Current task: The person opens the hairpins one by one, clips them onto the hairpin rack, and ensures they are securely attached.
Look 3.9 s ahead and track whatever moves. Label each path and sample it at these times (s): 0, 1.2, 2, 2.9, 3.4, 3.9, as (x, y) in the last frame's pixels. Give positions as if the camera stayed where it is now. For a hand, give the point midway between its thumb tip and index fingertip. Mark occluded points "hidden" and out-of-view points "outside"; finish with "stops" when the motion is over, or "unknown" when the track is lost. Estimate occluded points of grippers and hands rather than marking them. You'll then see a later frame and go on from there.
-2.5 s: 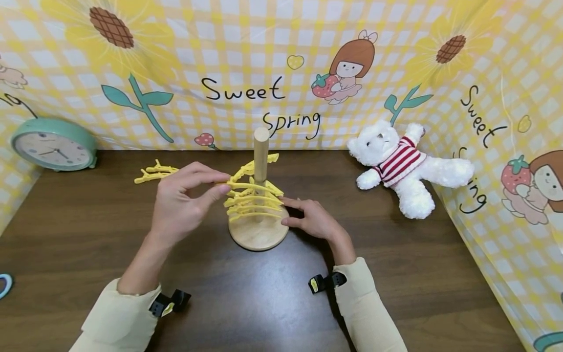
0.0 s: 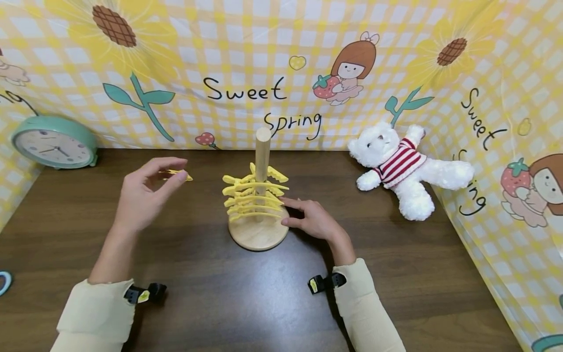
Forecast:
yellow hair clip: (160, 176) (160, 176) (165, 175) (178, 179) (188, 169) (197, 163)
left hand: (178, 168) (139, 160) (150, 167) (154, 180) (161, 173) (168, 167)

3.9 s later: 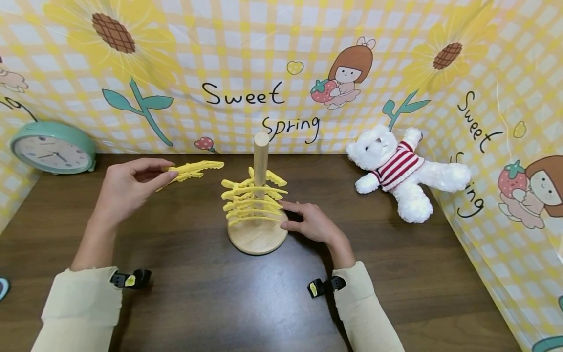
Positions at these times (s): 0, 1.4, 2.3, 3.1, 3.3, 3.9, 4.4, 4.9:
yellow hair clip: (195, 167) (237, 168) (258, 172) (255, 175) stops
left hand: (167, 171) (208, 174) (231, 175) (227, 179) (224, 179) (199, 169) (185, 167) (169, 159)

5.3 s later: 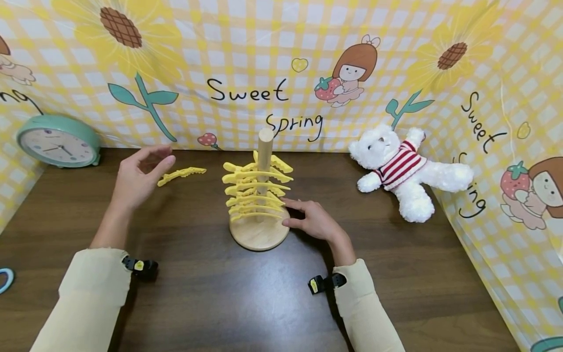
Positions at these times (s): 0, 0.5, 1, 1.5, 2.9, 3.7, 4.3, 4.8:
yellow hair clip: (182, 173) (182, 173) (182, 172) (182, 173) (189, 160) (195, 148) (203, 142) (206, 139)
left hand: (165, 154) (159, 158) (162, 169) (162, 175) (165, 162) (166, 150) (170, 147) (170, 146)

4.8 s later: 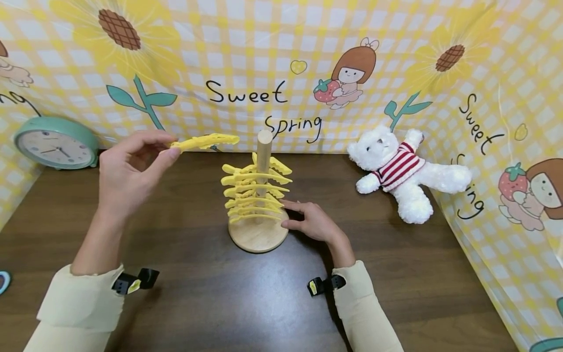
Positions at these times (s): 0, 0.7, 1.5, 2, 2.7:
yellow hair clip: (205, 142) (219, 147) (253, 155) (260, 156) hidden
left hand: (168, 148) (184, 156) (221, 162) (229, 161) unknown

